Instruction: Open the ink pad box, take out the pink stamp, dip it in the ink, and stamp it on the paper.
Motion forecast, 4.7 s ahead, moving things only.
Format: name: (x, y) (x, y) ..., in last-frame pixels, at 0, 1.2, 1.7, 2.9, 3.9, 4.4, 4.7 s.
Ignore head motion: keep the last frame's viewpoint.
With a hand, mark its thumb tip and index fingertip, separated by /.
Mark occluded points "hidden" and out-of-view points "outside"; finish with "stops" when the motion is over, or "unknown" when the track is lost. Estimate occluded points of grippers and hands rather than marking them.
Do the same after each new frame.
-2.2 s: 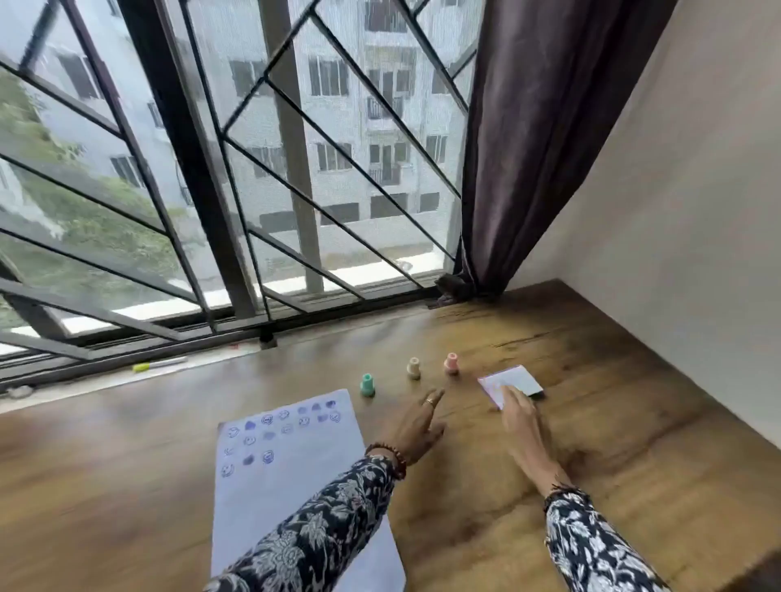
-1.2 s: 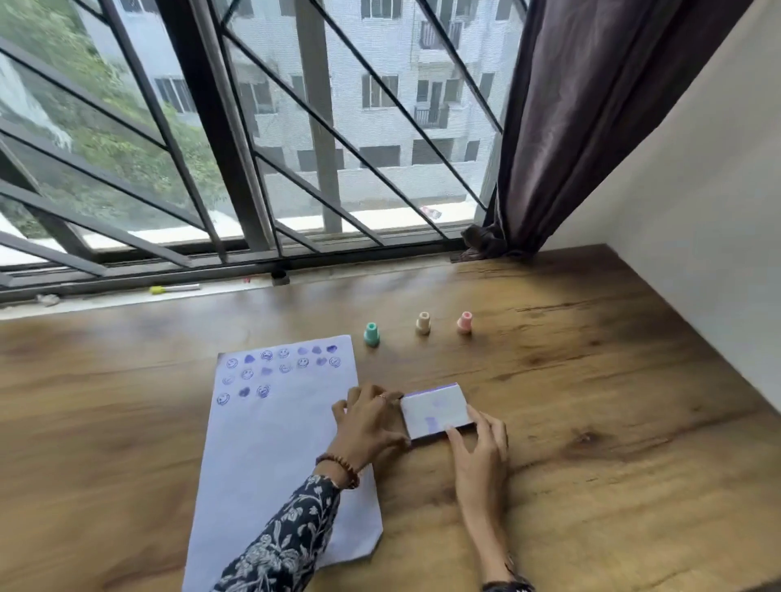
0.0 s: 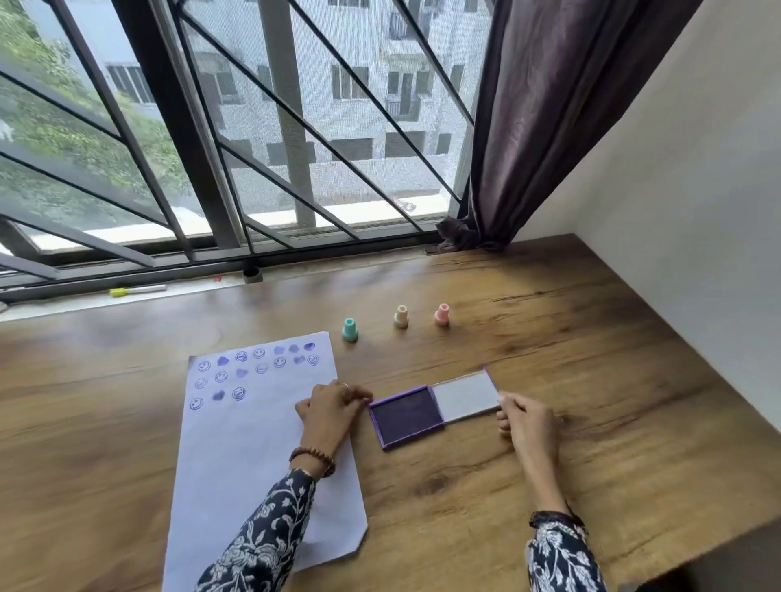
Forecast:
pink stamp: (442, 315) (425, 374) (430, 392) (401, 419) (247, 385) stops
left hand: (362, 394)/(371, 391) (416, 378)/(421, 361) (365, 378)/(367, 366) (393, 439)/(379, 387) (199, 460)/(190, 391) stops
right hand: (504, 400)/(496, 397) (426, 373)/(417, 372) (444, 391)/(431, 391) (403, 406)/(400, 412) (246, 378)/(252, 378) (257, 376)/(260, 379) (260, 380)/(257, 385)

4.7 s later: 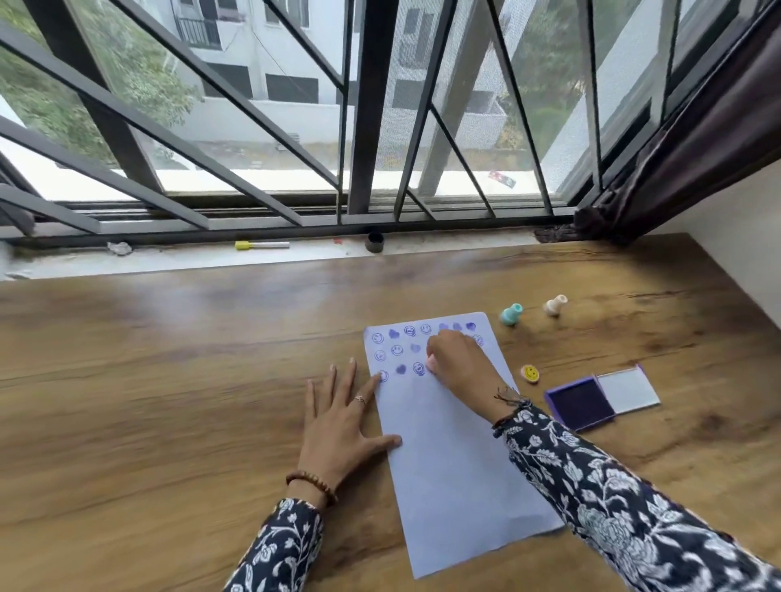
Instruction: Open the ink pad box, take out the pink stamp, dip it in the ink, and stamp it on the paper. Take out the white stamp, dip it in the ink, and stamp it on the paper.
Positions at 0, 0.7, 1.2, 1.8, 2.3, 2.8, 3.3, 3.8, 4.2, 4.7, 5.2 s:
pink stamp: (432, 363) (584, 351) (607, 369) (610, 358) (592, 348) (616, 318) (611, 307) stops
white stamp: (555, 305) (555, 305) (555, 305) (555, 305) (555, 305) (555, 305) (555, 305) (567, 311) (612, 353) (629, 382) (618, 401)
left hand: (399, 434)/(377, 366) (480, 401)/(468, 371) (551, 374)/(545, 366) (589, 356)/(594, 349) (588, 353)/(591, 344) (619, 321)/(611, 315) (581, 316)/(581, 321) (555, 317)/(565, 312) (598, 353)/(597, 341) (573, 375)/(573, 362) (575, 422)/(548, 367)
right hand: (440, 358)/(443, 365) (586, 353)/(581, 346) (605, 375)/(608, 364) (618, 368)/(641, 358) (607, 346)/(602, 327) (616, 331)/(618, 314) (623, 319)/(626, 316) (566, 321)/(564, 306) (615, 357)/(613, 350) (636, 375)/(630, 384) (614, 404)/(616, 395)

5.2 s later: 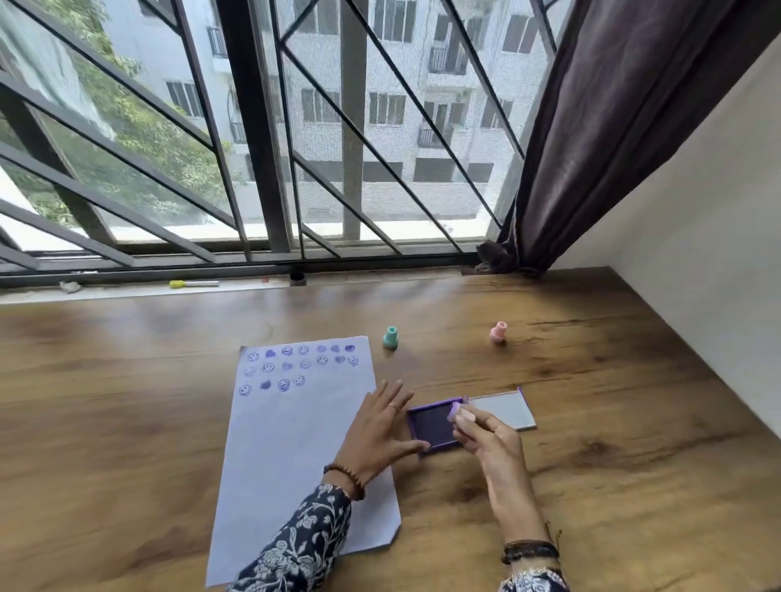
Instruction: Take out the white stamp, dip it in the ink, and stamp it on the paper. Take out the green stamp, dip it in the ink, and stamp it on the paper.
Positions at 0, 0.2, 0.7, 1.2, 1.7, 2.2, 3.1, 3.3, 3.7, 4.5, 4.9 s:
white stamp: (459, 414) (453, 424) (449, 426) (445, 425) (335, 388) (318, 374) (349, 363) (395, 367) (444, 375) (413, 370) (406, 364)
left hand: (428, 439)/(411, 385) (430, 446)/(411, 392) (429, 445)/(412, 393) (429, 449)/(414, 395) (268, 416)/(250, 372) (258, 437)/(238, 377) (249, 415)/(231, 371) (277, 400)/(267, 370) (392, 395)/(398, 392) (394, 365)/(403, 368) (390, 364)/(400, 362)
right hand: (456, 417)/(455, 408) (446, 422)/(448, 418) (448, 422)/(448, 421) (449, 420)/(451, 426) (325, 390)/(327, 386) (321, 372)/(319, 368) (347, 363)/(346, 358) (396, 368)/(392, 360) (446, 376)/(440, 368) (412, 377)/(411, 360) (405, 364)/(400, 354)

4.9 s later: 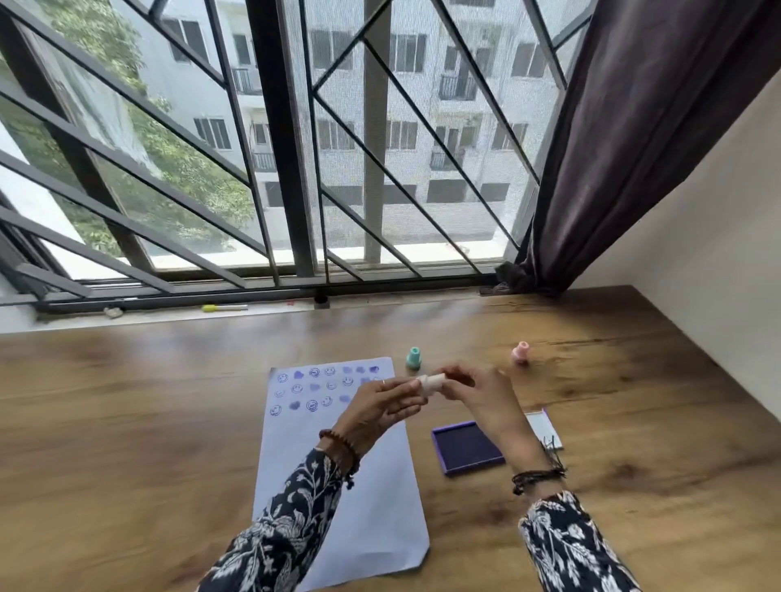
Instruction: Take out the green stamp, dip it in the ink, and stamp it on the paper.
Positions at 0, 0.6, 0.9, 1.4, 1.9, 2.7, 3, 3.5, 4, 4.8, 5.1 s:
white stamp: (432, 385) (473, 371) (479, 351) (472, 353) stops
green stamp: (414, 358) (414, 358) (414, 358) (414, 358) (421, 358) (470, 420) (492, 436) (487, 449) (484, 447) (487, 442) (397, 420)
left hand: (416, 384)/(426, 382) (473, 381)/(475, 376) (480, 350)/(474, 349) (422, 380)/(419, 387) (408, 361)/(413, 358) (416, 410)/(421, 398) (446, 439)/(431, 395) (459, 464)/(446, 413) (463, 463)/(449, 413) (442, 469)/(417, 399) (306, 445)/(284, 392)
right hand: (431, 384)/(427, 374) (472, 383)/(473, 367) (485, 360)/(482, 350) (452, 372)/(455, 370) (419, 368)/(419, 350) (477, 421)/(465, 422) (494, 434)/(493, 431) (481, 451)/(483, 440) (486, 438)/(484, 437) (480, 445)/(486, 436) (386, 421)/(393, 419)

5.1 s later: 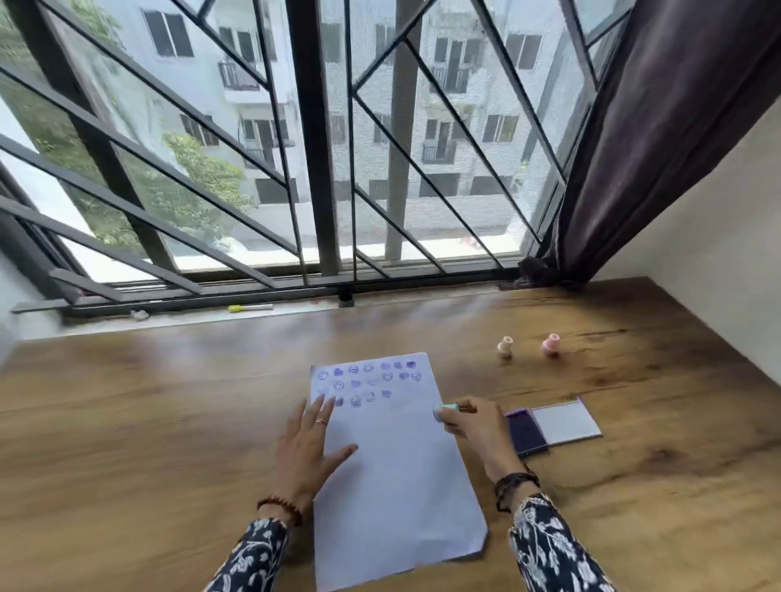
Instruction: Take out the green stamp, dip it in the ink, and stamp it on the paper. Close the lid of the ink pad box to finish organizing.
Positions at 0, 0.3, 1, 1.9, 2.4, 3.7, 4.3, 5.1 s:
white ink pad lid: (566, 422) (566, 422) (566, 422) (566, 422) (566, 422) (566, 422) (556, 424) (549, 411)
green stamp: (445, 413) (408, 383) (406, 392) (521, 406) (512, 390) (462, 353) stops
left hand: (356, 439)/(330, 389) (337, 461)/(313, 398) (337, 463)/(314, 401) (452, 409)/(452, 397) (497, 393)/(504, 386) (464, 360)/(455, 351) (483, 434)/(465, 391) (483, 449)/(473, 415)
right hand: (434, 414)/(441, 412) (403, 386)/(405, 382) (412, 393)/(407, 391) (521, 406)/(521, 404) (513, 400)/(516, 382) (467, 361)/(464, 353) (554, 404)/(552, 402) (568, 416)/(565, 408)

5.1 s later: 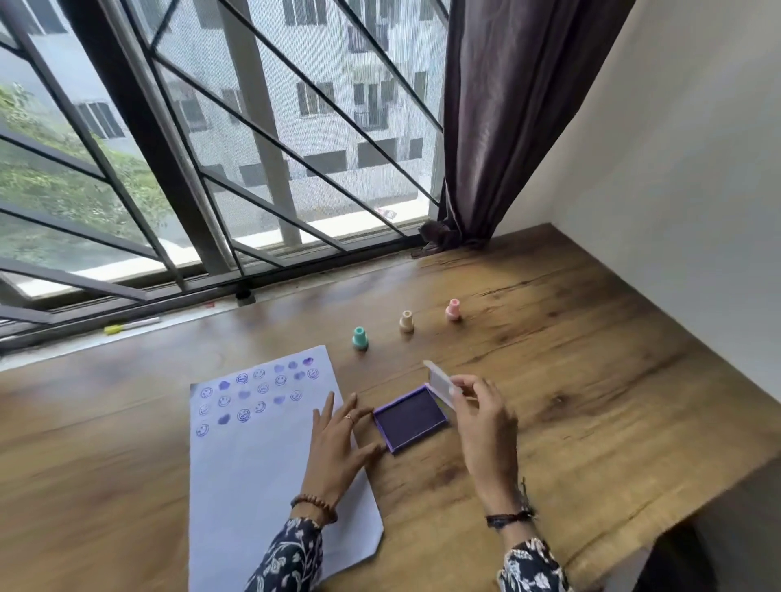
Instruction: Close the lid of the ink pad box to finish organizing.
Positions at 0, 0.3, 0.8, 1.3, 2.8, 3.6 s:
purple ink pad: (410, 419) (410, 419) (410, 419) (410, 419) (493, 340) (502, 333)
white ink pad lid: (442, 385) (421, 412) (419, 418) (418, 429) (492, 336) (501, 329)
left hand: (382, 436)/(372, 402) (383, 436)/(373, 404) (382, 436)/(372, 404) (381, 436)/(372, 404) (477, 351)/(469, 348) (484, 360)/(475, 327)
right hand: (454, 389)/(450, 381) (408, 464)/(405, 455) (400, 436)/(419, 403) (392, 450)/(423, 413) (497, 343)/(513, 326) (505, 333)/(522, 323)

